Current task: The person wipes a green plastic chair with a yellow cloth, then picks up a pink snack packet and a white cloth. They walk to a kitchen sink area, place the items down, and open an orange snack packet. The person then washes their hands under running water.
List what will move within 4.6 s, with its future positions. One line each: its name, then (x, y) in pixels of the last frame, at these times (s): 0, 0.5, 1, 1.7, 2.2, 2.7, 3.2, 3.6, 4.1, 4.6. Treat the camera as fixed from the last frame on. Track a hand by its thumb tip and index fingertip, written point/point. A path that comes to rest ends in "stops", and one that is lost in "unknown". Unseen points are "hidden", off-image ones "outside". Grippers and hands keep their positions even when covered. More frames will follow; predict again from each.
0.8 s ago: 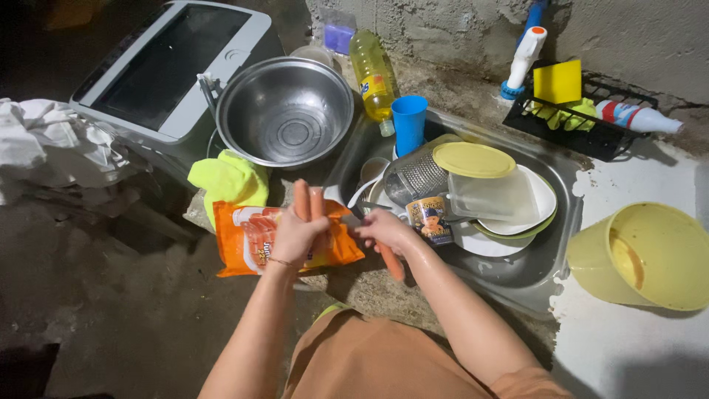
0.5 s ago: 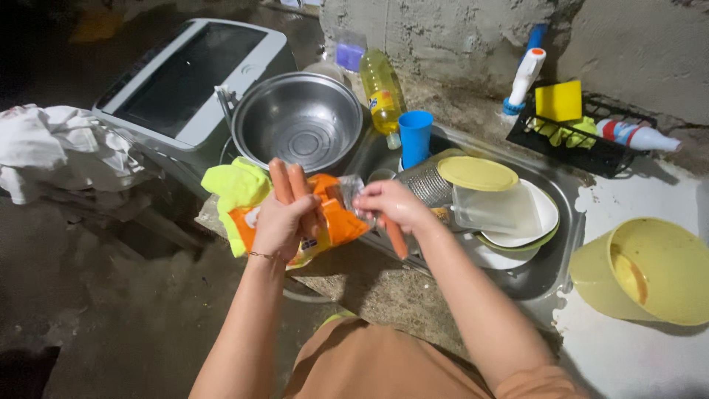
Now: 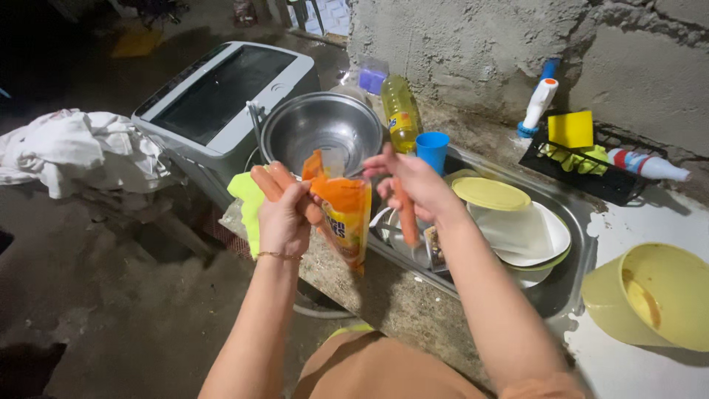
orange chicken franks packet: (343, 216) (352, 208) (346, 224) (356, 205) (358, 207) (357, 213) (352, 219) (358, 232) (361, 242) (319, 236)
bunch of sausages: (281, 187) (274, 207) (296, 237) (308, 218) (306, 214) (308, 219) (298, 233) (308, 224) (315, 243) (272, 212)
single sausage: (405, 211) (400, 247) (395, 238) (408, 256) (402, 254) (401, 257) (404, 261) (414, 268) (428, 285) (366, 282)
left hand: (304, 181)/(298, 175) (287, 200)/(283, 193) (321, 249)/(320, 229) (333, 229)/(317, 211) (327, 221)/(311, 209) (330, 220)/(315, 210) (314, 229)/(308, 226) (325, 237)/(318, 224) (339, 256)/(323, 227) (291, 230)/(272, 217)
right hand: (386, 149)/(366, 164) (363, 202)/(368, 197) (370, 204)/(364, 197) (371, 224)/(376, 217) (378, 215)/(376, 214) (381, 223)/(377, 213) (379, 217)/(385, 230) (386, 235)/(378, 208) (382, 278)/(398, 228) (319, 245)/(324, 240)

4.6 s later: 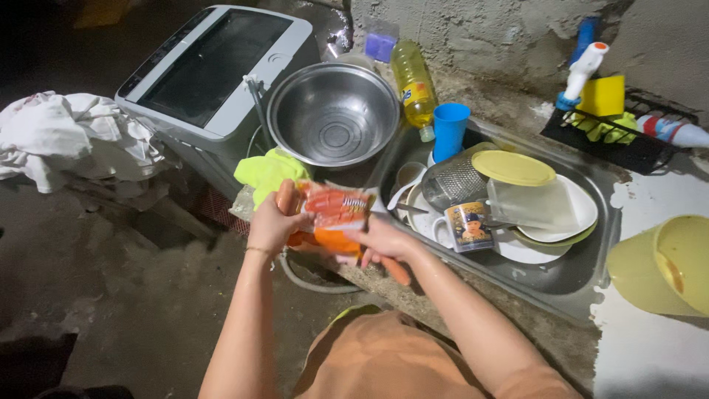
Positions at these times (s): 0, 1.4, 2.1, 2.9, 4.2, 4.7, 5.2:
orange chicken franks packet: (335, 219) (319, 219) stops
bunch of sausages: (287, 199) (500, 188) (513, 167) (527, 145) (526, 156) (516, 144) (520, 147)
white plastic faucet handle: (593, 55) (593, 55) (594, 47) (590, 52) (559, 71) stops
left hand: (309, 218)/(287, 204) (511, 183)/(519, 182) (536, 144)/(540, 154) (541, 147)/(536, 142) (534, 155)/(536, 151) (537, 162)/(540, 150) (543, 160)/(543, 154)
right hand: (344, 233)/(345, 226) (603, 84)/(664, 56) (581, 59)/(587, 48) (615, 51)/(595, 63) (523, 118)/(520, 124) (514, 111)/(520, 106) (513, 122)/(521, 124)

